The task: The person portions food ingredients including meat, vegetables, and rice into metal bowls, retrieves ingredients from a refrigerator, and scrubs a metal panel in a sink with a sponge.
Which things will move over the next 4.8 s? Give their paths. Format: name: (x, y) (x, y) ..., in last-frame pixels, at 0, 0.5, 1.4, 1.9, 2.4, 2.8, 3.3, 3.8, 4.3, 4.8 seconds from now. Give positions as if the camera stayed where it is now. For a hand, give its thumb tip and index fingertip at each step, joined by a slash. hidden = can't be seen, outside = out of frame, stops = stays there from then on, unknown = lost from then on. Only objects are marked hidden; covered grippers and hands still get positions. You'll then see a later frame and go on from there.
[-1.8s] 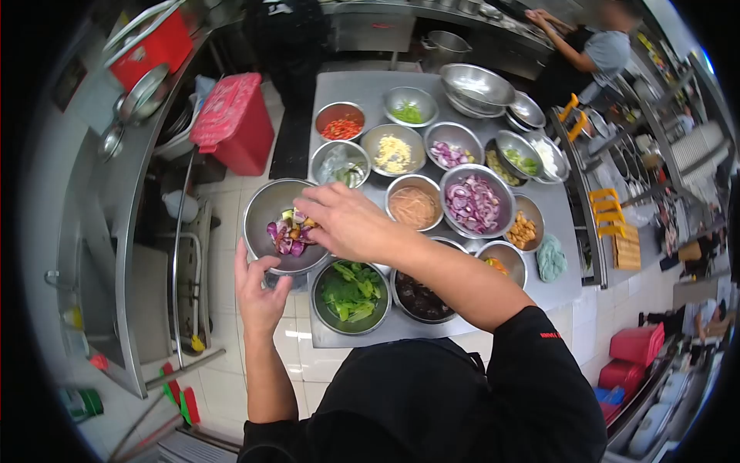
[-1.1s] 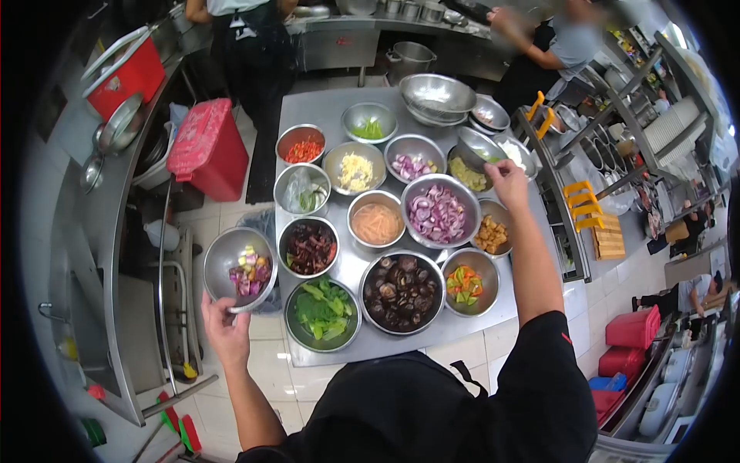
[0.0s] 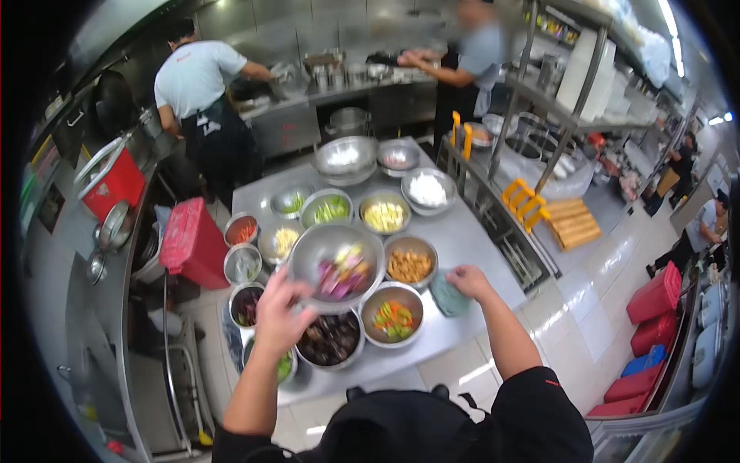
metal bowl of mixed onion and vegetable chunks: (335, 266) (475, 246) hidden hidden hidden hidden hidden hidden hidden hidden
left hand: (317, 307)/(308, 291) (473, 265)/(458, 256) (609, 320)/(605, 318) (611, 325)/(609, 322) (640, 347)/(639, 345) (654, 403)/(649, 408) unknown
right hand: (448, 276)/(454, 273) (571, 303)/(567, 300) (655, 380)/(654, 388) unknown

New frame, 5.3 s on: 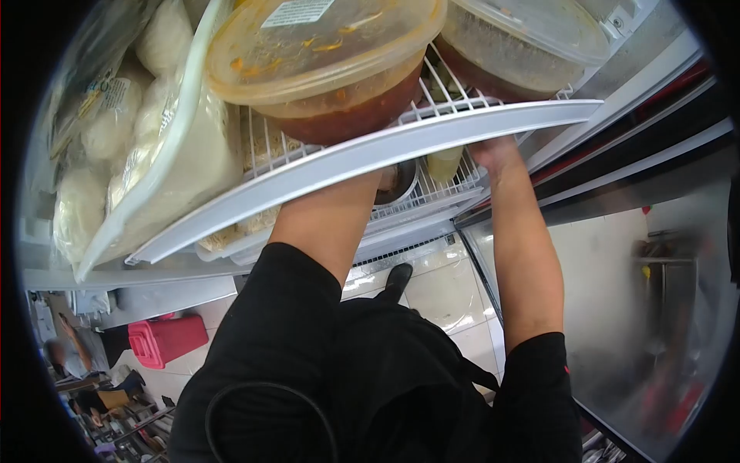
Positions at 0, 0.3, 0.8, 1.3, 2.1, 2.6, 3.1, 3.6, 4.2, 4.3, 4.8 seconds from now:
yellow squeeze bottle: (445, 163) (445, 163) (448, 158) (500, 237) hidden hidden hidden hidden hidden hidden hidden
metal bowl with a piece of meat: (395, 183) (395, 183) (395, 183) (395, 183) (395, 183) (395, 183) (395, 183) (385, 174) (516, 402) hidden hidden
left hand: (429, 74)/(415, 66) (424, 77)/(411, 69) (459, 176)/(443, 147) (533, 275)/(504, 183) unknown
right hand: (476, 99)/(466, 96) (463, 113)/(462, 104) (428, 177)/(444, 155) (454, 273)/(475, 218) unknown

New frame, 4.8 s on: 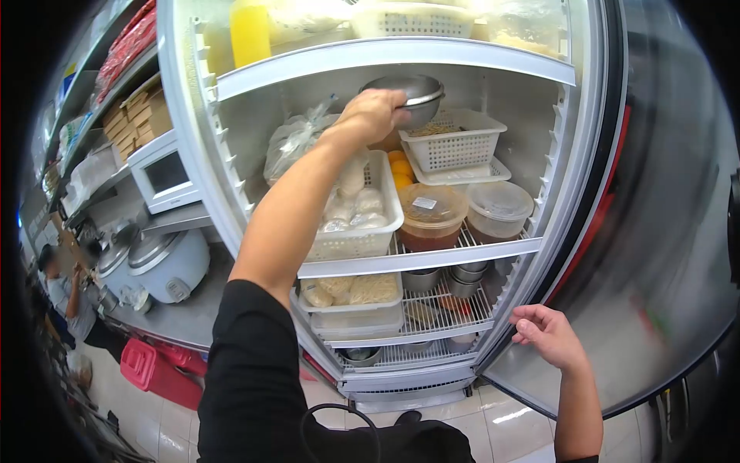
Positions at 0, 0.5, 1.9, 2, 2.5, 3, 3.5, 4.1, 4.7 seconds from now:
round steel container of cucumber pieces: hidden hidden hidden hidden hidden hidden (451, 285) (435, 296) (443, 290)
round steel container of pale food pieces: (466, 284) (466, 284) (466, 284) (466, 284) (466, 284) (466, 284) hidden hidden (477, 300)
left hand: (407, 113)/(400, 109) (433, 157)/(425, 159) (463, 259)/(464, 254) (462, 257)/(462, 253) (462, 252)/(459, 252) (450, 245)/(449, 244) (434, 294)/(433, 291) (425, 305)/(423, 304) (429, 283)/(428, 282)
right hand: (520, 321)/(515, 312) (503, 314)/(505, 310) (484, 265)/(484, 263) (484, 264)/(484, 262) (483, 260)/(483, 262) (486, 249)/(486, 247) (461, 301)/(461, 302) (455, 283)/(456, 281) (462, 305)/(466, 305)

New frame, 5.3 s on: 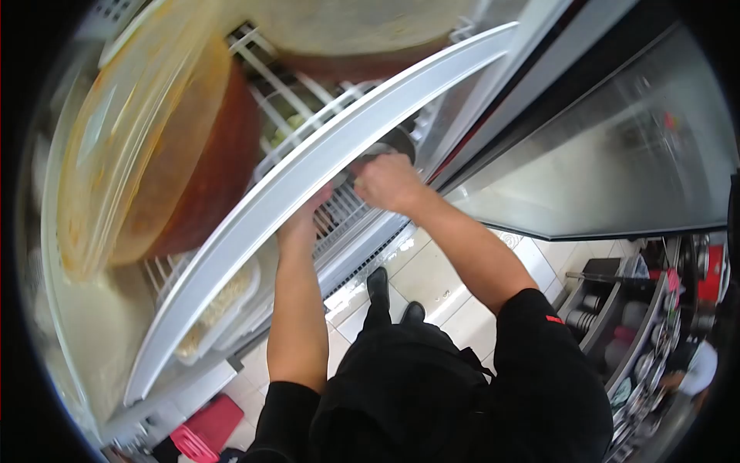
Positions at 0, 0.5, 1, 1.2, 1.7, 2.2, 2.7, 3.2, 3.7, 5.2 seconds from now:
metal bowl of mixed onion and vegetable chunks: hidden hidden hidden hidden hidden (611, 418) (611, 418) (611, 418) (608, 424) outside
round steel container of pale food pieces: (387, 150) (387, 150) (387, 150) (378, 181) hidden hidden hidden hidden hidden hidden
handful of pale yellow food pieces: hidden hidden hidden (403, 157) (438, 194) (535, 391) (552, 445) (606, 419) stops
left hand: (287, 168)/(298, 168) (293, 140)/(300, 138) (336, 167)/(332, 172) (348, 162)/(356, 167) (433, 245)/(431, 250) (547, 356)/(542, 350) (571, 350)/(568, 340) (647, 390)/(642, 391) (658, 418)/(657, 418) unknown
right hand: (364, 189)/(369, 180) (382, 194)/(382, 182) (369, 142)/(373, 147) (396, 109)/(376, 118) (471, 174)/(461, 187) (579, 441)/(573, 439) (573, 459)/(573, 456) (615, 424)/(619, 427) (602, 427)/(603, 433) outside

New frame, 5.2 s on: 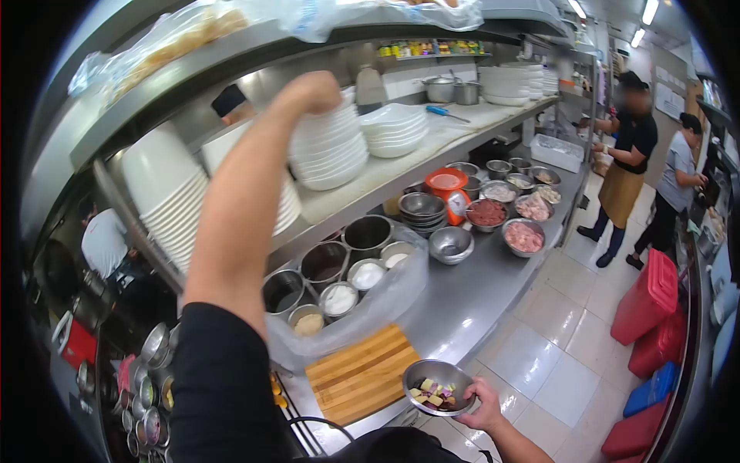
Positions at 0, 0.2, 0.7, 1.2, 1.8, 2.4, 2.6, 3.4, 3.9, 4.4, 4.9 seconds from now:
metal bowl of mixed onion and vegetable chunks: (439, 388) (434, 385) (441, 376) (296, 406) (201, 420) (199, 419) (199, 419) (199, 419) (199, 419) hidden hidden
white serving dish: (330, 106) (324, 99) (346, 83) (225, 438) (198, 441) (198, 441) (198, 441) (198, 441) (198, 441) hidden hidden
left hand: (332, 98)/(324, 102) (335, 91)/(326, 96) (348, 118)/(319, 93) (246, 451)/(232, 450) (202, 454)/(200, 450) unknown
right hand: (450, 415)/(466, 397) (452, 412)/(465, 394) (453, 401)/(469, 384) (316, 428)/(322, 403) (214, 436)/(207, 423) outside outside outside/(171, 461) (185, 414)/(186, 406) (113, 416)/(112, 415) unknown

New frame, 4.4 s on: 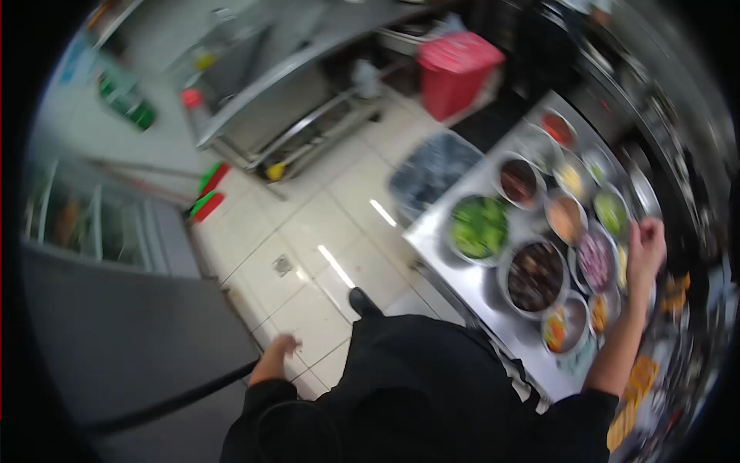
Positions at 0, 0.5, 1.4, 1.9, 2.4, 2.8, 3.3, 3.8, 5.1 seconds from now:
blue and green sponge: hidden hidden hidden hidden hidden hidden (179, 46) (274, 33) (286, 15)
flat steel panel with two holes: (237, 64) (237, 64) (237, 64) (237, 64) (237, 64) (237, 64) (281, 44) (281, 55) (288, 45)
left hand: (299, 354)/(295, 351) (328, 133)/(329, 129) (236, 40)/(234, 35) (231, 30)/(239, 30) (190, 56)/(189, 58) (187, 78)/(184, 82) (179, 46)/(178, 42) (279, 32)/(276, 29) (295, 15)/(287, 13)
right hand: (633, 221)/(639, 227) (484, 71)/(497, 87) (252, 39)/(258, 39) (239, 31)/(241, 36) (248, 45)/(254, 41) (286, 7)/outside (304, 7)/outside (308, 9)/(317, 4) (311, 5)/(322, 10)

